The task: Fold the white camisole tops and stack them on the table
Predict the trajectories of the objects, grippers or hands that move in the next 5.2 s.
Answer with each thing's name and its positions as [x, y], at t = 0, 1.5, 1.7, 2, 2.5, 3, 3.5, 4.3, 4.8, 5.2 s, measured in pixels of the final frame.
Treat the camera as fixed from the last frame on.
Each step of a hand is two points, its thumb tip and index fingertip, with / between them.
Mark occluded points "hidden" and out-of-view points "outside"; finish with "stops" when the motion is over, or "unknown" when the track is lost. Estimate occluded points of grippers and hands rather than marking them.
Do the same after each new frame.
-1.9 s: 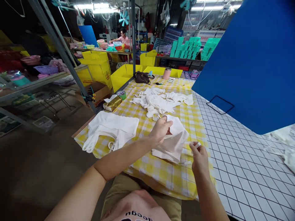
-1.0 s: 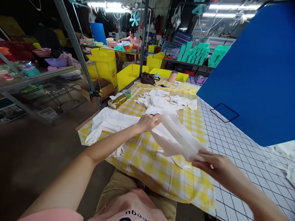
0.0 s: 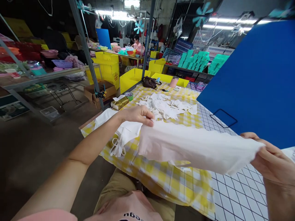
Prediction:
white camisole top: [197, 147] [228, 156] [234, 150] [259, 174] [181, 169] [168, 153] [167, 148] stops
left hand: [154, 128]/[148, 129] [162, 128]/[161, 130] [164, 118]/[162, 120] [167, 110]/[157, 106] [150, 130]/[150, 129] [148, 133]/[150, 126] [154, 147]/[156, 137] [186, 177]/[190, 164] [186, 180]/[188, 164] [185, 180]/[189, 164]

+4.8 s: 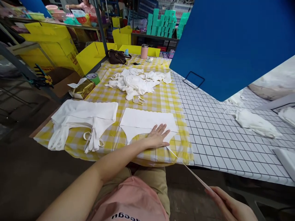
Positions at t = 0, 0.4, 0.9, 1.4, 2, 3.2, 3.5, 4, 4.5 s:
left hand: [170, 145]/[170, 131] [169, 145]/[171, 130] [198, 148]/[192, 153] [176, 136]/[175, 140] [160, 128]/[160, 129] [159, 128]/[161, 128] [158, 128]/[161, 129] [151, 126]/[156, 121] [133, 141]/[135, 131]

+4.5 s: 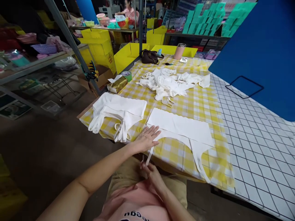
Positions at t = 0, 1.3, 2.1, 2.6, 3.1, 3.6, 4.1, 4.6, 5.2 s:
left hand: [157, 142]/[160, 132] [180, 137]/[182, 143] [168, 138]/[166, 141] [162, 130]/[160, 133] [162, 126]/[162, 128] [164, 125]/[163, 126] stops
right hand: [141, 162]/[135, 165] [176, 135]/[173, 136] [169, 141]/[168, 143] [169, 134]/[168, 138] [170, 126]/[169, 129] [166, 123]/[164, 126] [166, 123]/[164, 127] [170, 123]/[167, 127] [167, 124]/[166, 127]

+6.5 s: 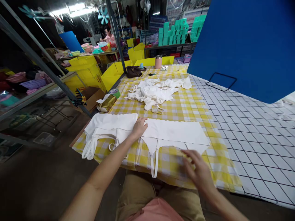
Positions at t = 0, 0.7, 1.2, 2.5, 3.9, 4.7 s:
white camisole top: [172, 134] [174, 133] [188, 104] [171, 154] [109, 126] [111, 126]
left hand: [146, 125]/[148, 121] [149, 122]/[147, 121] [148, 94]/[146, 91] [134, 160]/[142, 161] [90, 113]/[90, 114] [95, 115]/[92, 110]
right hand: [184, 159]/[180, 152] [198, 127]/[203, 128] [229, 91]/[227, 93] [212, 179]/[206, 175] [132, 115]/[135, 118] [154, 97]/[155, 93]

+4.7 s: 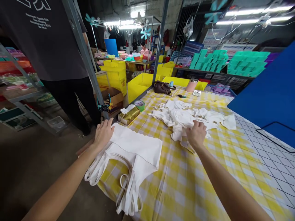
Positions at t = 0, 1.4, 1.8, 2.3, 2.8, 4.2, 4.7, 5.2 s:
white camisole top: [185, 131] outside outside outside outside hidden hidden hidden
left hand: [114, 126]/[113, 119] outside [194, 205]/[194, 199] [193, 187]/[189, 189] [186, 188]/[192, 183] unknown
right hand: [188, 128]/[190, 123] outside outside outside outside unknown

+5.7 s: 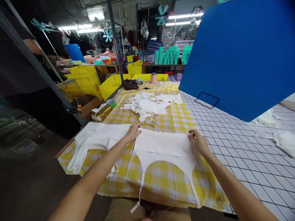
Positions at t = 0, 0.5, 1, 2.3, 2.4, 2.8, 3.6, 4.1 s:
left hand: [140, 131]/[143, 124] [156, 144]/[156, 136] [176, 153]/[177, 142] [200, 170]/[208, 162] [215, 184]/[220, 175] [212, 181]/[209, 182] [188, 168]/[186, 172] [177, 151]/[179, 149]
right hand: [190, 135]/[188, 133] [187, 149]/[186, 142] [200, 220]/outside [237, 197]/[222, 192] [225, 188]/[218, 194] [206, 182]/[208, 196] [192, 172]/[187, 172] [186, 151]/[185, 153]

